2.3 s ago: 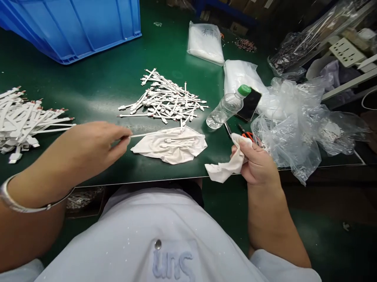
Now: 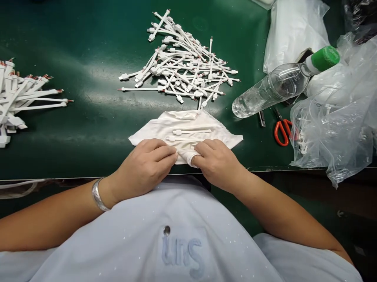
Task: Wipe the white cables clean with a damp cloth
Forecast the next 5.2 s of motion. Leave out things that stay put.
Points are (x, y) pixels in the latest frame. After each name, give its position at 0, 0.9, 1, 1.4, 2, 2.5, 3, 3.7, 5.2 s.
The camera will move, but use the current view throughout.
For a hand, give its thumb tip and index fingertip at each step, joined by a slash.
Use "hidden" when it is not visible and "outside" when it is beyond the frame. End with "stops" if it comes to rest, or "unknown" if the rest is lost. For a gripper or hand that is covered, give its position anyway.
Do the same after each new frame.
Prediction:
small white wiping cloth: (203, 152) (206, 149) (221, 145) (214, 149) (219, 143) (228, 147) (231, 142) (212, 147) (251, 138)
few white cables: (187, 140) (188, 140) (190, 141) (189, 141) (190, 141) (199, 144) (197, 141) hidden hidden
left hand: (172, 161)/(178, 161) (173, 161)/(179, 159) (172, 161)/(178, 159) (173, 161)/(178, 158) (175, 153)/(173, 153) (185, 149)/(180, 151) (182, 142)/(178, 145) (184, 137)/(182, 143) unknown
right hand: (198, 155)/(194, 162) (207, 153)/(207, 162) (217, 154)/(214, 162) (211, 157)/(209, 166) (214, 152)/(215, 159) (221, 150)/(226, 159) (229, 144)/(228, 153) (212, 157)/(200, 159) (261, 132)/(258, 134)

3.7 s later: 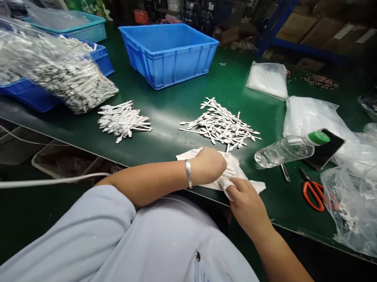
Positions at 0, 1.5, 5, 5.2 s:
small white wiping cloth: (236, 186) (281, 187) (322, 190) (322, 190)
smartphone: (326, 150) (326, 150) (314, 146) (328, 147)
right hand: (235, 192)/(224, 191) (285, 182)/(283, 185) (342, 145)/(333, 146) (349, 148)/(349, 149)

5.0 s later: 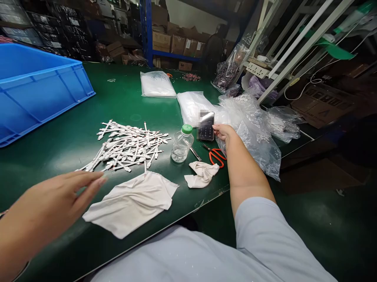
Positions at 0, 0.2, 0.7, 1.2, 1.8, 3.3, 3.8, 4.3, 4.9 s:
smartphone: (206, 125) (210, 124) (207, 147) (150, 175) (149, 176) stops
right hand: (212, 121)/(211, 123) (214, 123)/(215, 123) (216, 155)/(215, 149) (160, 176)/(159, 169) (161, 179)/(156, 169) (152, 187)/(155, 166) (153, 186)/(155, 167) (153, 187)/(157, 166) (153, 228)/(159, 168)

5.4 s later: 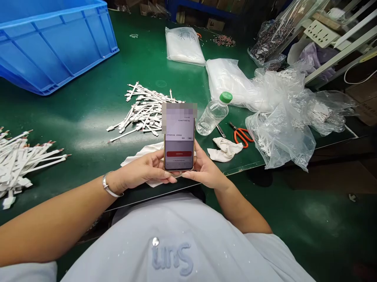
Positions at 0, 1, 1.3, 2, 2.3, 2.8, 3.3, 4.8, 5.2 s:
left hand: (173, 176)/(182, 153) (173, 176)/(182, 155) (174, 178)/(184, 158) stops

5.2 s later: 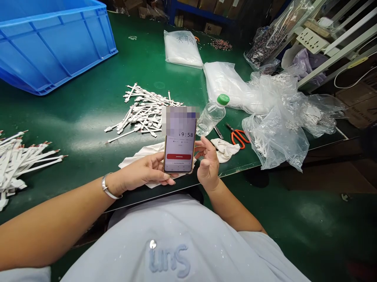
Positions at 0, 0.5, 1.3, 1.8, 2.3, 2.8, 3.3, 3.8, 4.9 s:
smartphone: (180, 142) (179, 142) (180, 143) (181, 144) (181, 143) (181, 142) (181, 142) (182, 142) (245, 97)
left hand: (173, 180)/(182, 160) (171, 180)/(180, 159) (171, 180)/(181, 160) (171, 181)/(181, 161) (171, 181)/(181, 162) (172, 181)/(181, 162) (172, 182)/(182, 162) (175, 182)/(184, 163) (164, 146)/(163, 143)

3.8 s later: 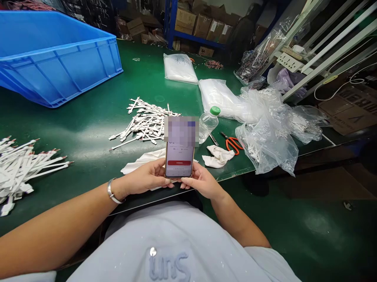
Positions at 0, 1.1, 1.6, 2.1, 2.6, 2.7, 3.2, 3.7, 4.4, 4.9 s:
smartphone: (180, 148) (235, 108) (221, 107) (218, 112) stops
bunch of white cables: hidden hidden (135, 109) (135, 112) (132, 106) (132, 103) (151, 109) (155, 109) (148, 103) (142, 117)
left hand: (174, 184)/(183, 167) (165, 151)/(163, 149) (140, 119)/(138, 115) (131, 115)/(129, 114) (127, 113)/(124, 113) (127, 111)/(124, 112) (145, 111)/(146, 113) (150, 112)/(151, 109) (145, 107)/(142, 104) (153, 122)/(149, 131)
right hand: (181, 179)/(178, 167) (229, 127)/(231, 123) (216, 123)/(218, 119) (215, 127)/(219, 124) (214, 125)/(218, 121) (217, 123)/(223, 119) (205, 163)/(203, 165) (197, 166)/(195, 167) (196, 168)/(194, 170) (171, 134)/(169, 124)

